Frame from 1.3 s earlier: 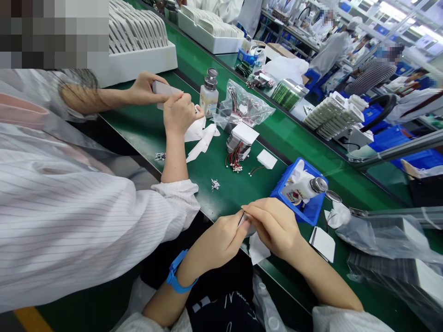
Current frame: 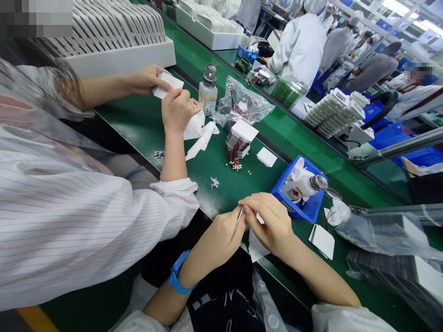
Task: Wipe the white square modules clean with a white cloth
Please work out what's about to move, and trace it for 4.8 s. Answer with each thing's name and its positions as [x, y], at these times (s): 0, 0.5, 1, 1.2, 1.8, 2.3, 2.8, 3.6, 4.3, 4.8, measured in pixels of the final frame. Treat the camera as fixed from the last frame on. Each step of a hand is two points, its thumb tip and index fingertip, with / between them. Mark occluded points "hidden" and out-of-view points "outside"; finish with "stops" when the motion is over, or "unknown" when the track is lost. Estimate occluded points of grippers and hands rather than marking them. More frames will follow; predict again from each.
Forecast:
white square module: [246, 217] [245, 216] [245, 216] [246, 218] [248, 221] [249, 220] [251, 216] [251, 210] [259, 218] [261, 218]
left hand: [244, 215]/[248, 225] [245, 213]/[247, 227] [246, 215]/[253, 221] [247, 219]/[258, 221] [249, 220]/[259, 222] [250, 221]/[261, 220] [251, 219]/[264, 208] [248, 215]/[260, 202] [248, 222]/[261, 204] [247, 222]/[266, 205]
right hand: [246, 211]/[238, 205] [247, 209]/[238, 205] [249, 212]/[245, 212] [250, 214]/[247, 217] [252, 218]/[248, 220] [251, 218]/[249, 219] [254, 213]/[252, 218] [258, 213]/[255, 210] [248, 219]/[252, 220] [250, 217]/[253, 221]

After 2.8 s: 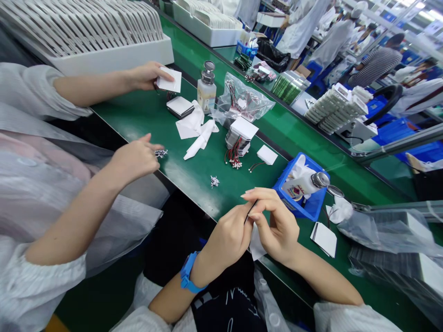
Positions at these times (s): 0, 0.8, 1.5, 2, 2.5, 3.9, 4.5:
white square module: [251, 214] [250, 208] [259, 216] [260, 215] [261, 218] [259, 216] [248, 213]
right hand: [253, 210]/[251, 216] [257, 211]/[254, 208] [247, 217]/[251, 218] [249, 215]/[252, 219] [255, 214]/[253, 220] [246, 217]/[251, 218] [254, 198]/[255, 204]

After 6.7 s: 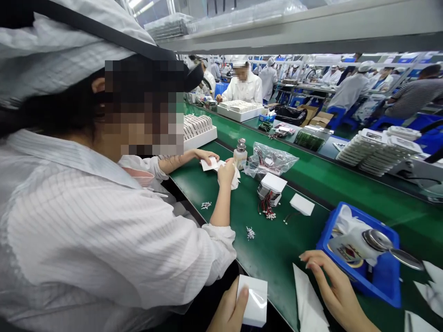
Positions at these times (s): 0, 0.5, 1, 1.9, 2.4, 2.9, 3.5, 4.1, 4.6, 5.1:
white square module: [252, 301] [270, 299] [276, 301] stops
white cloth: [309, 304] [309, 304] [318, 287] [406, 263] [342, 315] [309, 274] [307, 272] [309, 277] [297, 286] [312, 284]
left hand: [245, 285]/[245, 281] [269, 283]/[252, 271] [276, 285]/[249, 258] [279, 287]/[252, 255] [273, 285]/[252, 255] stops
right hand: [312, 266]/[307, 271] [310, 267]/[307, 266] [323, 272]/[325, 277] [387, 239]/[385, 242] [347, 313]/[326, 307] [274, 270]/[271, 272] [271, 270]/[269, 272] [272, 270]/[272, 273] [272, 266]/[274, 267] [272, 266]/[272, 266]

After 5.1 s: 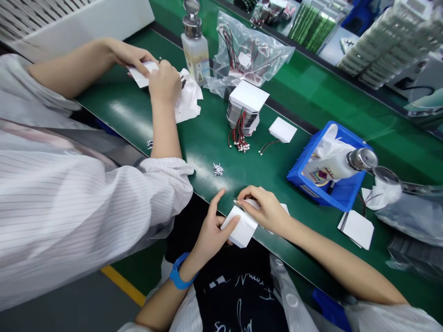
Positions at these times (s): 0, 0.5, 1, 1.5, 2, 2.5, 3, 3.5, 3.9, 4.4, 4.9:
white cloth: [277, 212] [282, 206] [281, 206] [280, 207] [261, 221] [281, 231] [307, 232] [288, 253] [300, 228] [275, 226] [272, 221]
right hand: [238, 201]/[238, 201] [239, 203]/[237, 206] [237, 205]/[237, 209] [237, 204]/[237, 208] [240, 198]/[240, 204] [263, 211]/[262, 214] [266, 223]/[261, 225] [268, 219]/[263, 221] [255, 218]/[254, 221] [263, 200]/[263, 203] [261, 197]/[260, 198]

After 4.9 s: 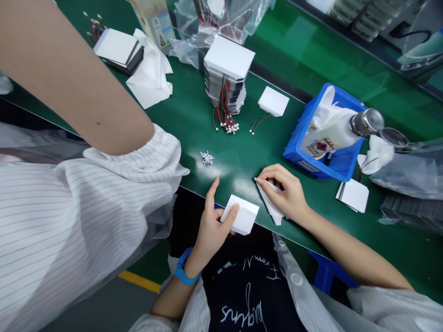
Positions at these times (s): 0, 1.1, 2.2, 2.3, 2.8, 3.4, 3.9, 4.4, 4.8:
white square module: [240, 214] [260, 179] [278, 104] [286, 105] [282, 106] [281, 102] [278, 105] [279, 105] [274, 101]
white cloth: [272, 203] [257, 211] [243, 190] [246, 190] [265, 196] [289, 204] stops
white square module: [354, 195] [354, 195] [354, 195] [354, 195] [354, 195] [354, 195] [354, 195] [352, 196] [421, 225]
left hand: [236, 206]/[214, 180] [256, 169]/[251, 136] [273, 98]/[279, 87] [287, 96]/[282, 83] [290, 113]/[283, 83] [285, 110]/[283, 82] [292, 107]/[289, 84] [293, 110]/[294, 91] [331, 132]/[340, 90]
right hand: [259, 181]/[258, 182] [242, 182]/[239, 185] [242, 180]/[235, 186] [246, 180]/[239, 184] unknown

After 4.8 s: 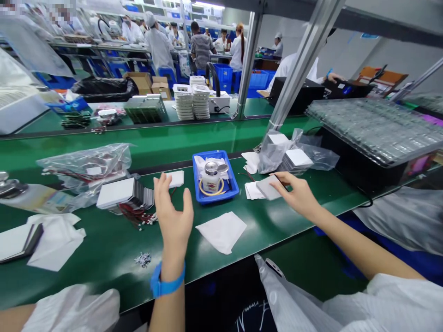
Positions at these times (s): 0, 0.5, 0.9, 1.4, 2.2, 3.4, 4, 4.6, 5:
white square module: [271, 187] [206, 255] [159, 288] [165, 267] [161, 273] [160, 268] [156, 263] [151, 268] [157, 273]
left hand: [188, 190]/[174, 174] [225, 252]/[237, 244] [196, 264]/[212, 249] [194, 254]/[207, 240] [193, 254]/[209, 245] [184, 246]/[201, 244] [181, 246]/[190, 230] [162, 254]/[184, 235] [175, 253]/[195, 247]
right hand: [271, 184]/[266, 178] [207, 237]/[198, 239] [177, 253]/[160, 263] [173, 245]/[165, 252] [178, 247]/[161, 256] [181, 243]/[174, 252] [175, 250]/[168, 252] [184, 268]/[166, 275] [182, 243]/[159, 248]

